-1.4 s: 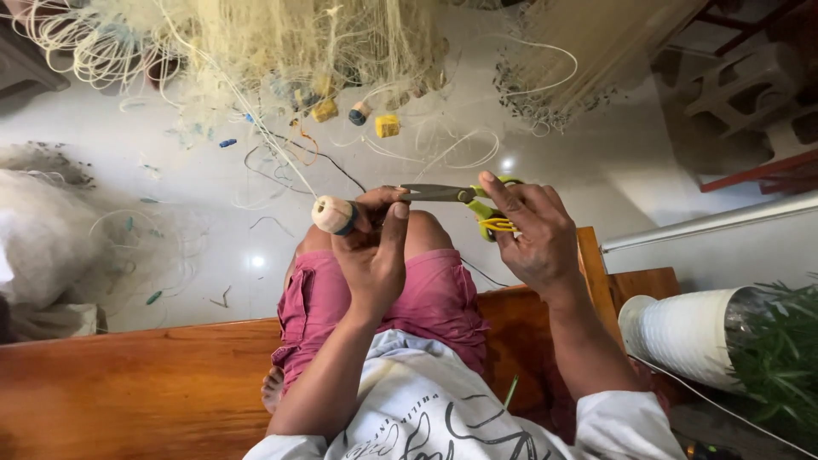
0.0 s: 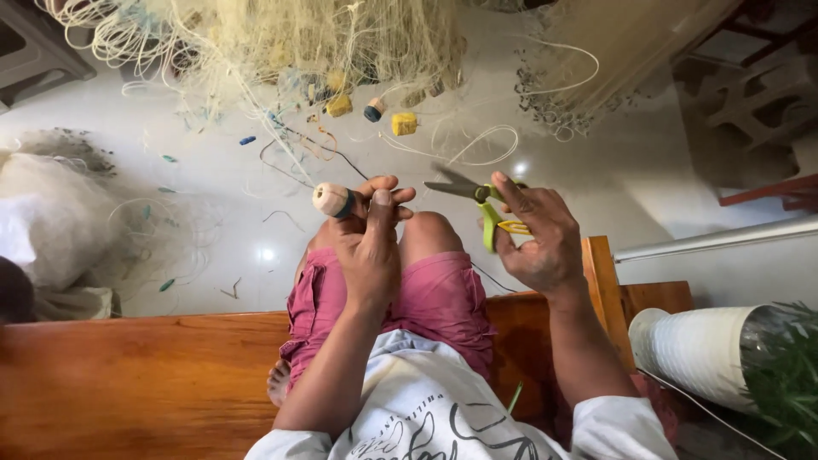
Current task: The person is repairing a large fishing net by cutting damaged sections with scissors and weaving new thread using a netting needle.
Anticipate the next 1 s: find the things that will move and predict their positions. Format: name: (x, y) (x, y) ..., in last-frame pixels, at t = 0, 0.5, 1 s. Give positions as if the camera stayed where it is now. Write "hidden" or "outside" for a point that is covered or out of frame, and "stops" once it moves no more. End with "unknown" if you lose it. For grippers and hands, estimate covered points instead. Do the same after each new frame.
green-handled scissors: (483, 194) (470, 198) (465, 193)

